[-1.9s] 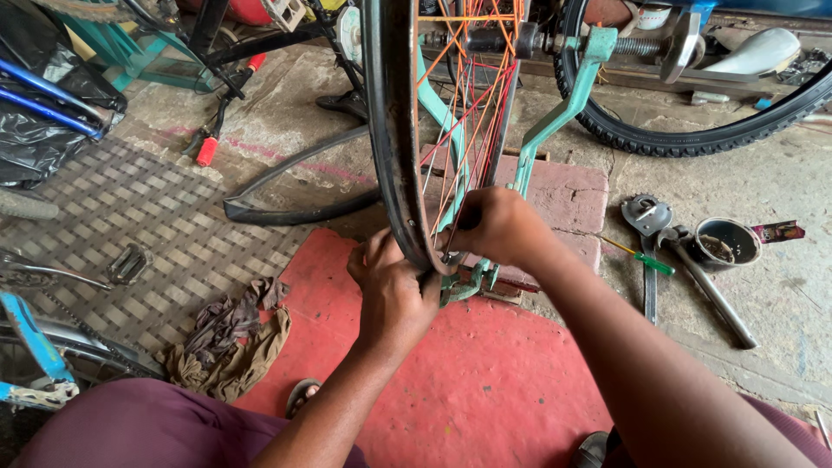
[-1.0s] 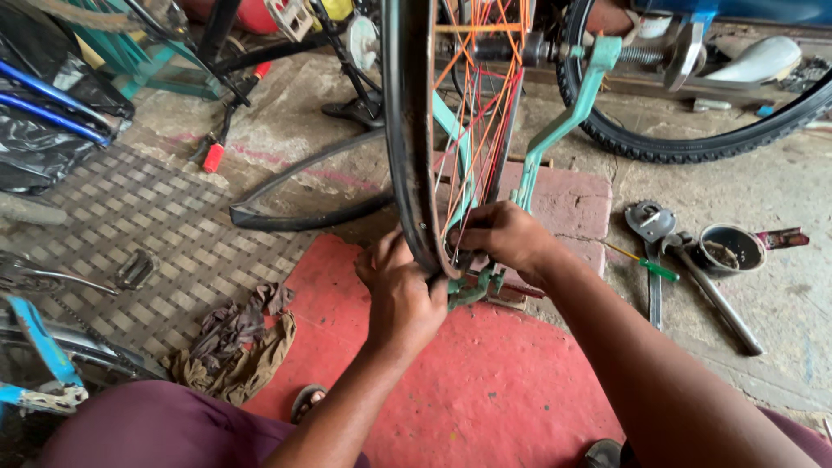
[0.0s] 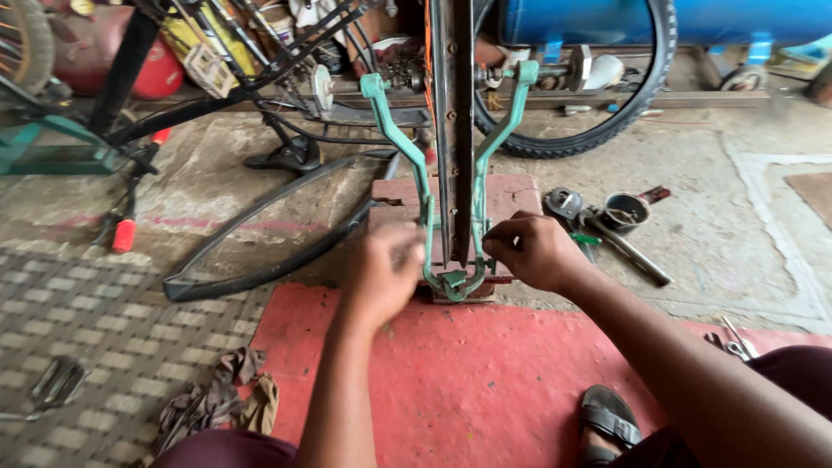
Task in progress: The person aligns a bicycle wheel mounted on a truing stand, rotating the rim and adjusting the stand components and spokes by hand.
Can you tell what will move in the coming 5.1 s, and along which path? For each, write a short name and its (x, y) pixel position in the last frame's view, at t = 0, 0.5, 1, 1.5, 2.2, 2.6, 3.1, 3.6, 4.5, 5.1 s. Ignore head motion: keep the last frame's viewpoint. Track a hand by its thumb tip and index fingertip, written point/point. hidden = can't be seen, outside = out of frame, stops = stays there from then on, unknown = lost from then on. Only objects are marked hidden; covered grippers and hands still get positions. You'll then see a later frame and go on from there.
bicycle wheel rim with orange and red spokes: (451, 117) (442, 122) (467, 109) (471, 107) (469, 106) (469, 106) (467, 106) (449, 111) (454, 112) (462, 114)
left hand: (424, 243)/(426, 229) (439, 174)/(439, 169) (421, 251)/(416, 231) (417, 256)/(410, 239) (418, 256)/(416, 250) (419, 253)/(416, 250) (430, 222)/(425, 231) (454, 218)/(439, 207) (457, 203)/(446, 192) (470, 224)/(460, 217)
right hand: (489, 248)/(494, 243) (497, 260)/(500, 242) (499, 259)/(502, 243) (499, 259)/(506, 243) (500, 258)/(504, 244) (500, 259)/(504, 244) (500, 260)/(504, 244) (499, 259)/(504, 239) (505, 249)/(515, 242) (517, 242)/(526, 232)

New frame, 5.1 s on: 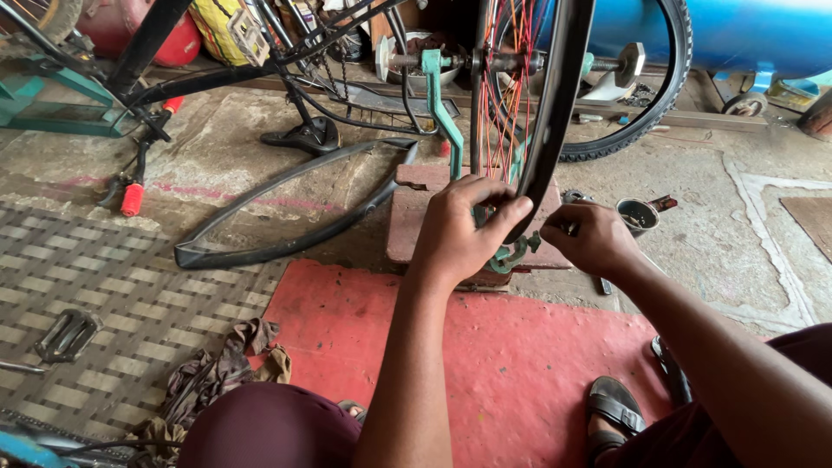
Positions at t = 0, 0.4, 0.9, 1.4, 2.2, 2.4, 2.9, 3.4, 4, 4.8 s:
bicycle wheel rim with orange and red spokes: (530, 101) (530, 98) (528, 96) (523, 102) (468, 115) stops
small metal spoke wrench: (567, 229) (568, 227) (569, 228) (542, 213) (482, 231) (482, 232) (479, 232) (488, 215) (487, 231) (486, 231)
left hand: (526, 205)/(512, 200) (522, 206)/(507, 198) (520, 207)/(506, 200) (496, 241)/(483, 208) (486, 247)/(494, 242) (487, 249)/(493, 244) (483, 249)/(487, 243) (483, 251)/(486, 245) (482, 250)/(485, 244) (482, 247)/(484, 236)
right hand: (544, 234)/(550, 226) (544, 231)/(550, 226) (545, 233)/(551, 228) (550, 217)/(544, 199) (492, 215)/(478, 210) (484, 215)/(472, 213) (481, 226)/(472, 217) (493, 205)/(483, 203) (496, 213)/(482, 211) (482, 213)/(486, 220)

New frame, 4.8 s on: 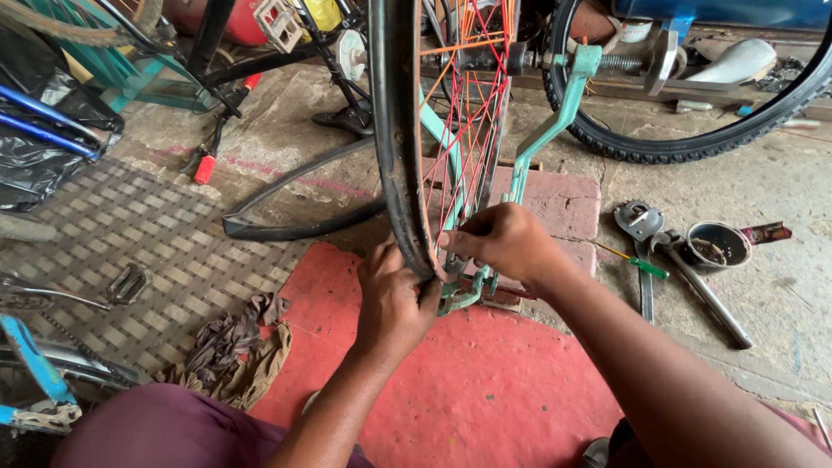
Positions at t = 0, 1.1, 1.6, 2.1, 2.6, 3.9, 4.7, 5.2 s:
right hand: (444, 239)/(465, 243) (473, 223)/(468, 222) (452, 246)/(453, 237) (455, 259)/(449, 241) (463, 259)/(457, 241) (454, 254)/(455, 244) (467, 241)/(458, 233) (451, 239)/(473, 238)

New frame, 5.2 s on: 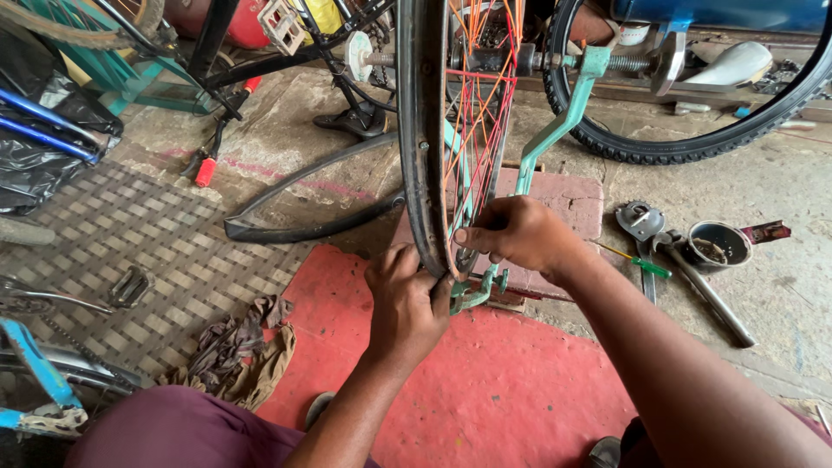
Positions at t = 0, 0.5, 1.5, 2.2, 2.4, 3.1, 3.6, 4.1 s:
small metal spoke wrench: (465, 252) (463, 262) (491, 238) (466, 250) (465, 251) (470, 246) (466, 251) (460, 255)
right hand: (461, 240)/(481, 239) (459, 250)/(484, 251) (483, 241)/(506, 226) (466, 254)/(467, 236) (471, 261)/(463, 240) (478, 232)/(470, 226) (466, 238)/(464, 232) (458, 254)/(464, 243)

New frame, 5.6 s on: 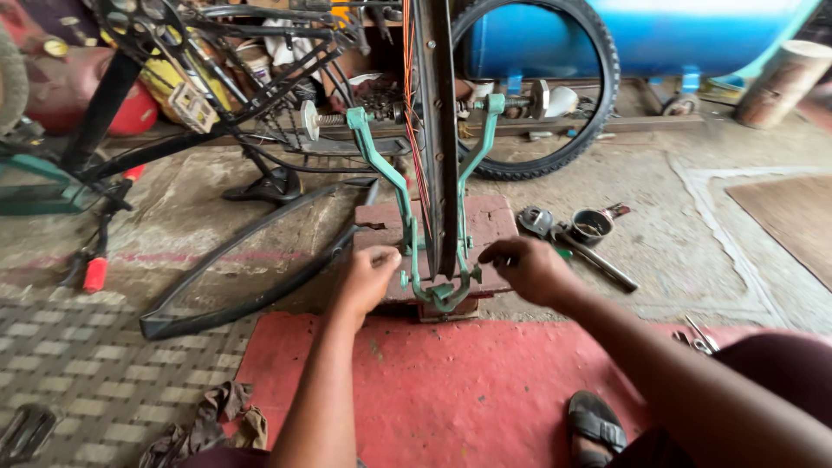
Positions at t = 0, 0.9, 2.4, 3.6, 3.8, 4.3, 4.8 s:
bicycle wheel rim with orange and red spokes: (433, 130) (445, 143) (447, 138) (430, 138) (422, 135) stops
left hand: (397, 257)/(397, 256) (453, 238)/(441, 225) (450, 281)/(444, 270) (442, 296)/(425, 266) (439, 295)/(427, 272) stops
right hand: (496, 263)/(486, 257) (499, 269)/(494, 252) (493, 285)/(499, 282) (480, 287)/(485, 283) stops

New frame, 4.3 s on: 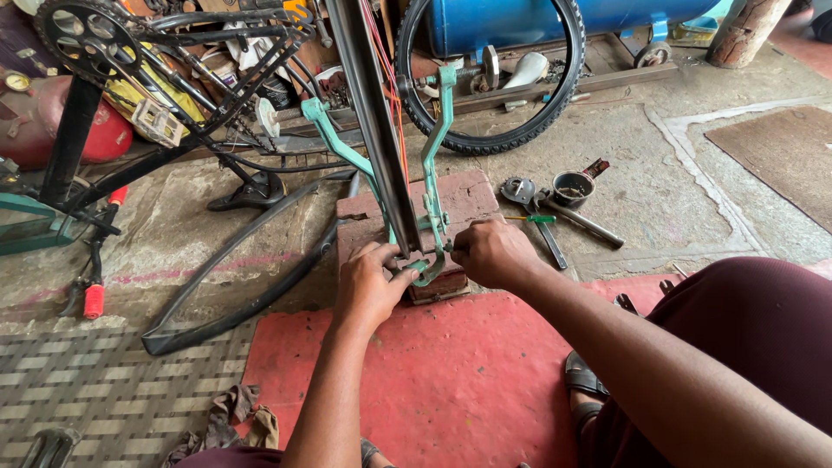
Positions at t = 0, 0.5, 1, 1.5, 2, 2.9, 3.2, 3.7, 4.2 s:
bicycle wheel rim with orange and red spokes: (374, 117) (369, 116) (371, 118) (371, 119) (371, 122) (369, 123) (370, 123) (374, 129) (371, 152)
small metal spoke wrench: hidden hidden hidden hidden hidden hidden hidden (453, 217) (418, 228)
left hand: (413, 272)/(399, 252) (413, 274)/(399, 258) (413, 274)/(400, 259) (413, 275)/(400, 259) (414, 276)/(403, 259) (409, 258)/(399, 251) (398, 231)/(385, 237) (415, 276)/(391, 238) (431, 276)/(422, 267)
right hand: (454, 254)/(462, 258) (451, 254)/(457, 256) (448, 252)/(459, 254) (447, 249)/(458, 252) (447, 250)/(458, 251) (446, 252)/(456, 253) (444, 251)/(454, 253) (459, 221)/(456, 213) (425, 225)/(412, 214)

